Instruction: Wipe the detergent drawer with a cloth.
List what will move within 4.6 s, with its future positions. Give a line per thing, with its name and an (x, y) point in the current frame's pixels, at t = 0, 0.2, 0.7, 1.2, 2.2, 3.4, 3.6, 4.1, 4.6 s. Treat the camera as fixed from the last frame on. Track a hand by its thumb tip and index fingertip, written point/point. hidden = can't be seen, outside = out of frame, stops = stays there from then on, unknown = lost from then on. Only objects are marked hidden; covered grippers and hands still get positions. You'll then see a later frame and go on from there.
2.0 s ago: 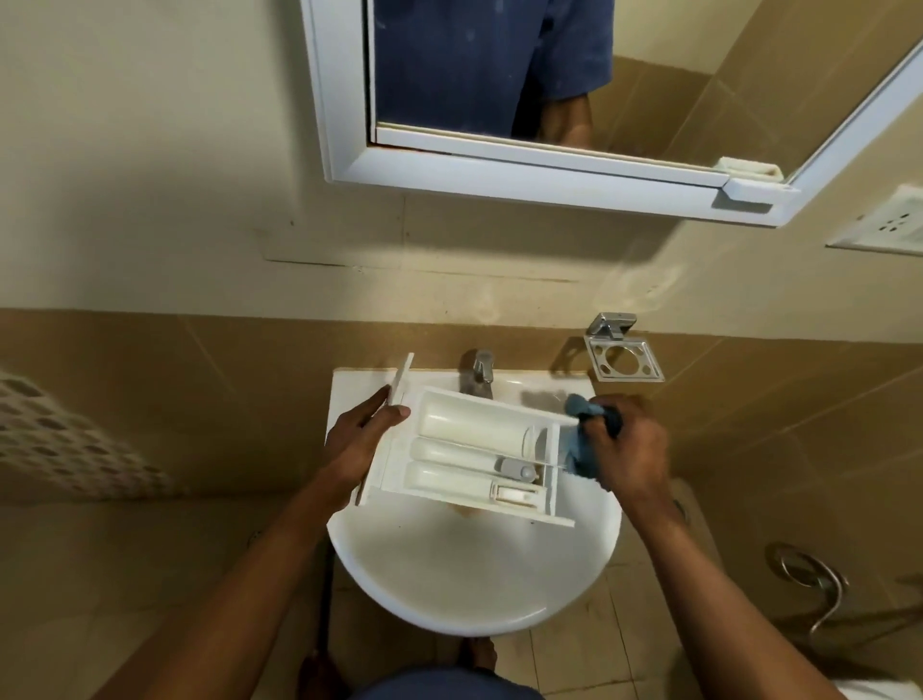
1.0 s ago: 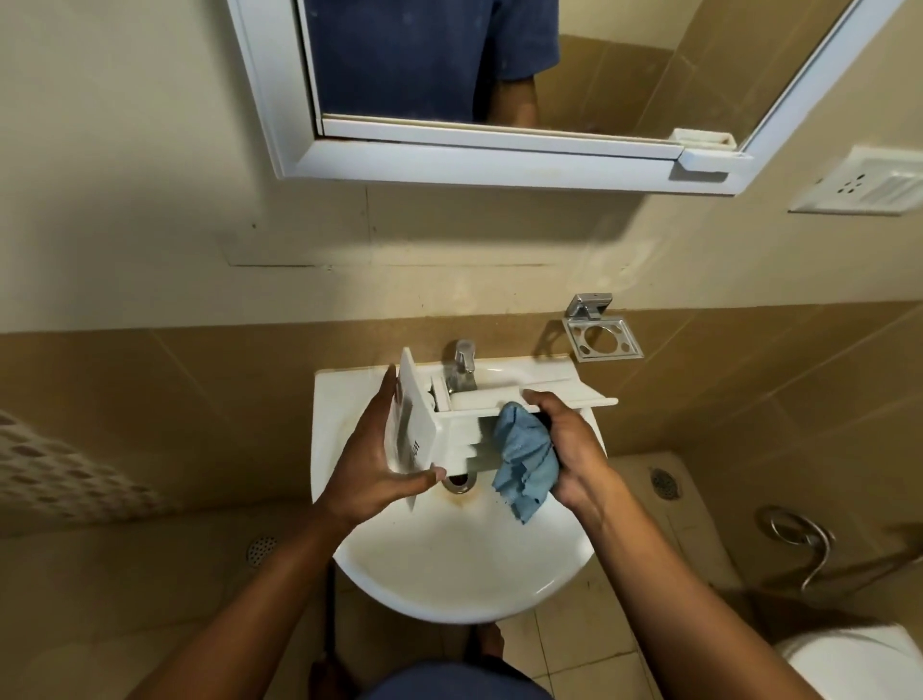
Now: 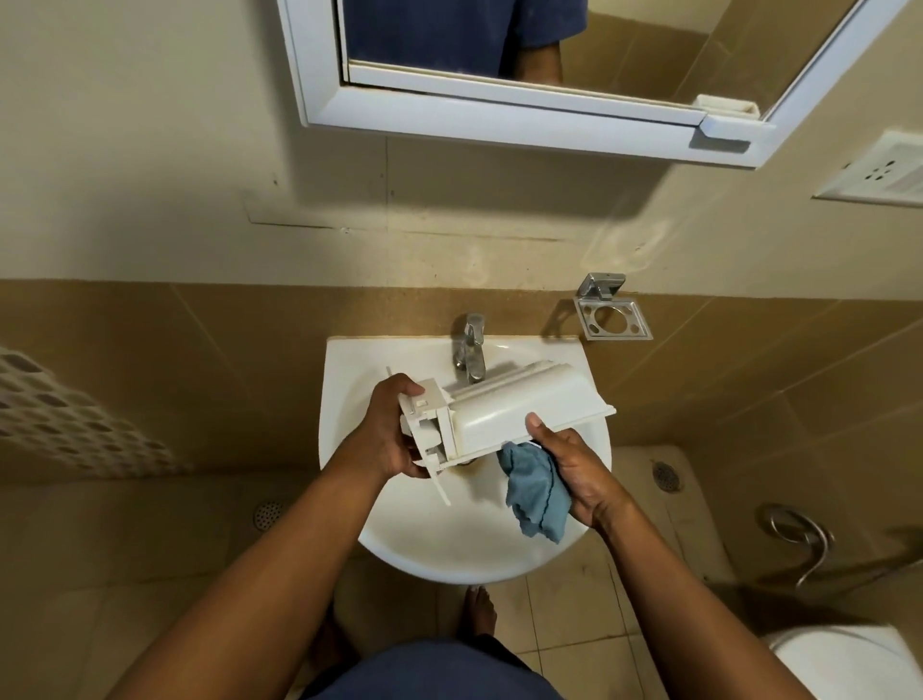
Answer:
white detergent drawer: (499, 413) (487, 397) (477, 396) (468, 400) (472, 406) (464, 408) (462, 424) (464, 426) (463, 435)
blue cloth: (535, 489) (543, 493) (517, 429) (539, 385) (540, 399) (466, 437) (507, 419) (521, 425) (563, 429)
left hand: (428, 398)/(440, 407) (418, 388)/(431, 386) (422, 391)/(408, 371) (413, 400)/(419, 395) (412, 409)/(429, 409) (419, 414)/(408, 362) (420, 419)/(417, 363) (412, 418)/(409, 360) (399, 424)/(400, 363)
right hand: (523, 421)/(511, 451) (527, 464)/(523, 439) (523, 397)/(516, 388) (543, 385)/(563, 346) (546, 411)/(543, 388) (463, 451)/(468, 399) (511, 416)/(513, 387) (524, 428)/(518, 403) (571, 415)/(557, 410)

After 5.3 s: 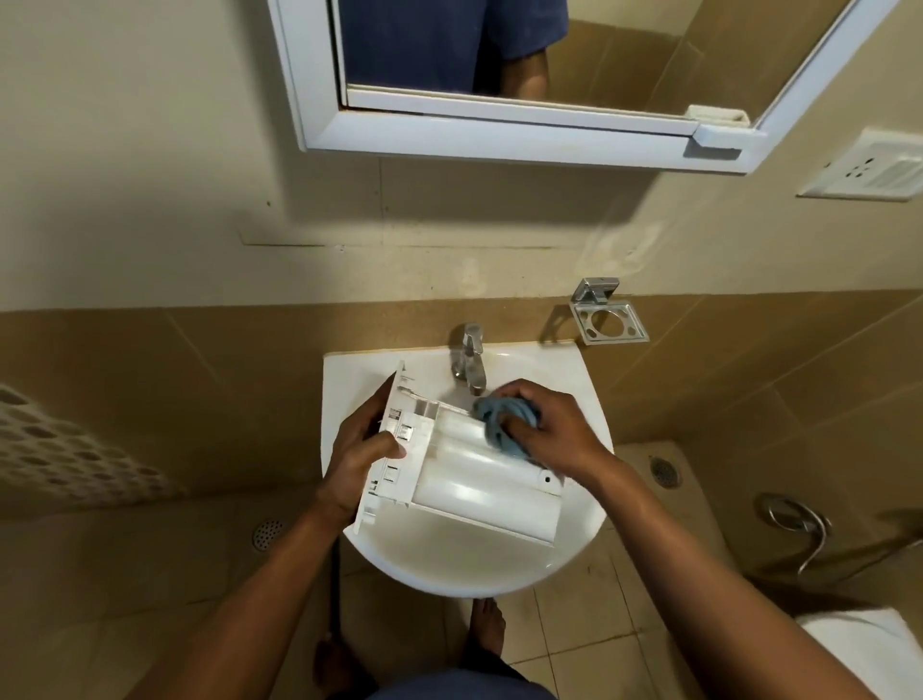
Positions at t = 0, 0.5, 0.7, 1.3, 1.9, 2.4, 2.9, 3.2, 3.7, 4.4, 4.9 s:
white detergent drawer: (461, 468) (467, 475) (468, 481) (490, 453) (469, 414) (469, 441) (487, 476) (489, 480) (501, 465) (483, 436) (517, 415)
blue cloth: (503, 421) (474, 421) (489, 421) (458, 431) (455, 474) (552, 414) (600, 394) (499, 410) (560, 432) (524, 453) (462, 446)
left hand: (401, 450)/(408, 390) (415, 443)/(433, 404) (428, 437)/(430, 399) (422, 416)/(434, 397) (394, 408)/(413, 391) (394, 433)/(409, 404) (415, 454)/(437, 380) (429, 455)/(454, 383) (400, 409)/(432, 394) (431, 411)/(435, 441) (450, 391)/(445, 423)
right hand: (507, 421)/(494, 400) (485, 427)/(461, 417) (493, 411)/(477, 400) (463, 433)/(459, 408) (455, 486)/(449, 462) (561, 396)/(556, 384) (592, 360)/(590, 354) (496, 407)/(488, 400) (541, 434)/(538, 440) (525, 453)/(524, 451) (462, 455)/(457, 431)

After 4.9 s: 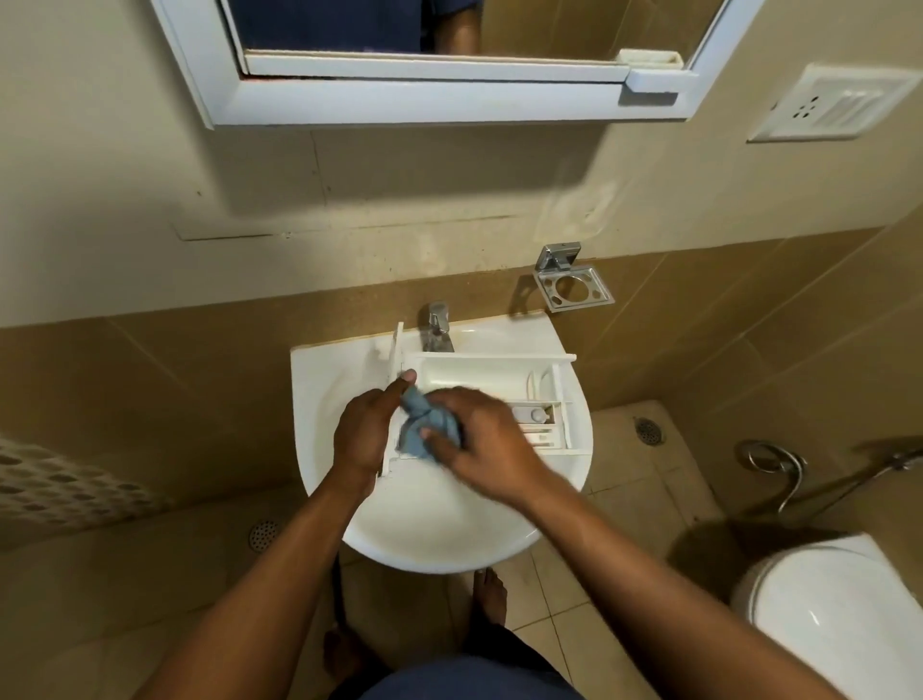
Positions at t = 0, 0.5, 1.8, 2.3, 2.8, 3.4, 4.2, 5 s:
white detergent drawer: (480, 390) (449, 400) (448, 436) (460, 433) (456, 431) (477, 439) stops
blue cloth: (427, 426) (417, 451) (505, 424) (527, 414) (524, 404) (505, 365) (508, 367) (546, 364)
left hand: (410, 372)/(413, 405) (380, 384)/(375, 422) (387, 415)/(386, 437) (408, 420)/(406, 447) (410, 417)/(397, 449) (494, 365)/(494, 350) (468, 334)/(464, 326) (514, 276)/(516, 279)
right hand: (427, 435)/(421, 412) (441, 473)/(415, 441) (523, 419)/(505, 411) (548, 413)/(530, 405) (546, 401)/(532, 397) (524, 326)/(505, 326) (551, 293)/(527, 314) (558, 291)/(536, 286)

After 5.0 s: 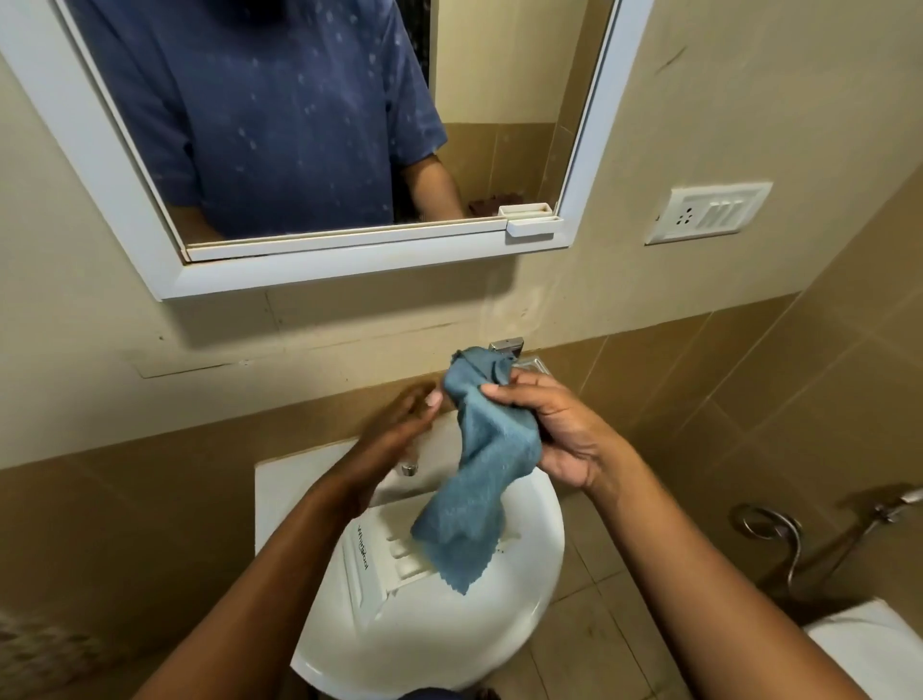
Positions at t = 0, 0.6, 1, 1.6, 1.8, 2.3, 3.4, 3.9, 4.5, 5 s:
blue cloth: (477, 465) (480, 434) (438, 491) (482, 470) (450, 469) (472, 453) (466, 481) (501, 442) (516, 375) (516, 377)
left hand: (438, 386)/(450, 384) (420, 422)/(404, 450) (433, 390)/(459, 423) (449, 371)/(447, 392) (405, 346)/(435, 365) (441, 449)/(439, 414) (452, 489)/(445, 418) (466, 426)/(458, 430) (490, 386)/(474, 382) (454, 405)/(458, 407)
right hand: (478, 396)/(462, 391) (542, 342)/(550, 387) (437, 451)/(441, 423) (492, 389)/(473, 394) (478, 457)/(466, 445) (503, 468)/(500, 409) (512, 497)/(508, 423) (538, 430)/(533, 426) (549, 373)/(557, 373) (563, 378)/(563, 377)

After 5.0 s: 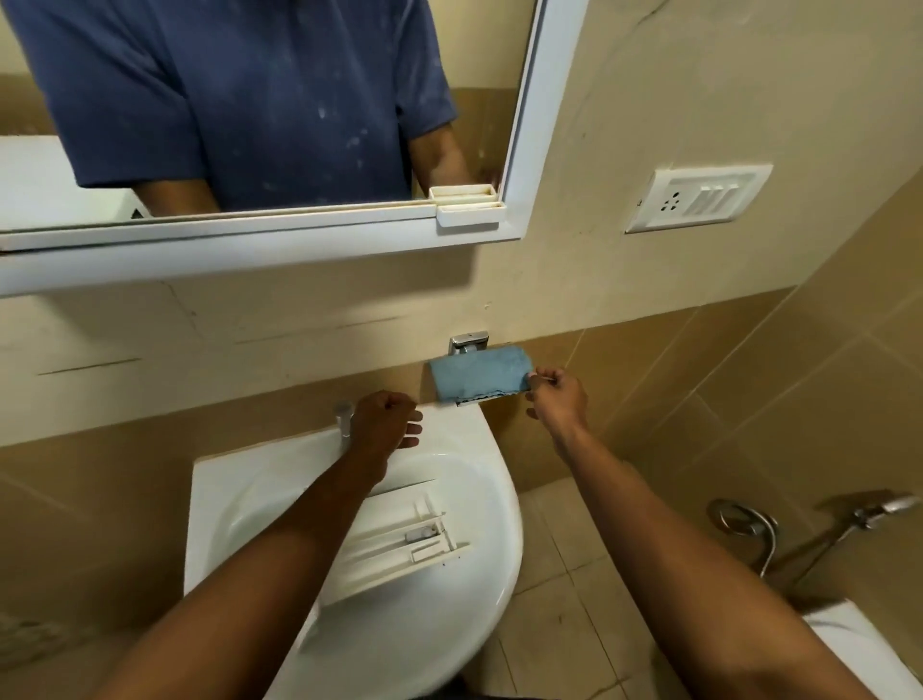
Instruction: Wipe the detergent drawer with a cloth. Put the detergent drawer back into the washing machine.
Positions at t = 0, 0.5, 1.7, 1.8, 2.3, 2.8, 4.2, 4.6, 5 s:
white detergent drawer: (387, 541) (387, 537) (433, 532) (433, 536) (322, 588) outside hidden hidden hidden
left hand: (410, 404)/(413, 406) (311, 522)/(262, 538) (339, 590)/(313, 589) (335, 571)/(303, 578) outside outside unknown
right hand: (532, 376)/(532, 374) (456, 508)/(452, 495) (438, 586)/(427, 585) (446, 586)/(434, 587) (383, 606)/(386, 632) outside unknown

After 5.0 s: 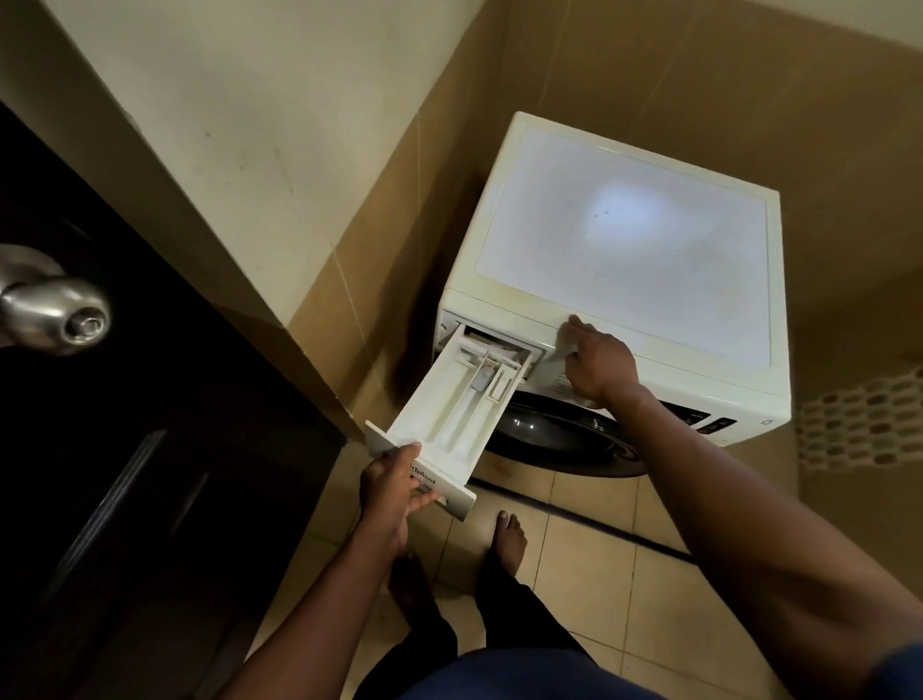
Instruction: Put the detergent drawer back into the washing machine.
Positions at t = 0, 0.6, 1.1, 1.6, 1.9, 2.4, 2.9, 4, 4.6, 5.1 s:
white detergent drawer: (456, 411) (458, 411) (467, 396) (477, 382) (477, 381) (479, 376) (487, 354) (489, 345) (490, 354) (475, 392)
left hand: (419, 450)/(411, 454) (425, 453)/(419, 458) (449, 429)/(439, 437) (445, 401)/(449, 412) (445, 403)/(451, 415) (453, 392)/(459, 403) (457, 345)/(474, 352) (490, 321)/(484, 334) (481, 352)/(476, 358) (454, 437)/(448, 435)

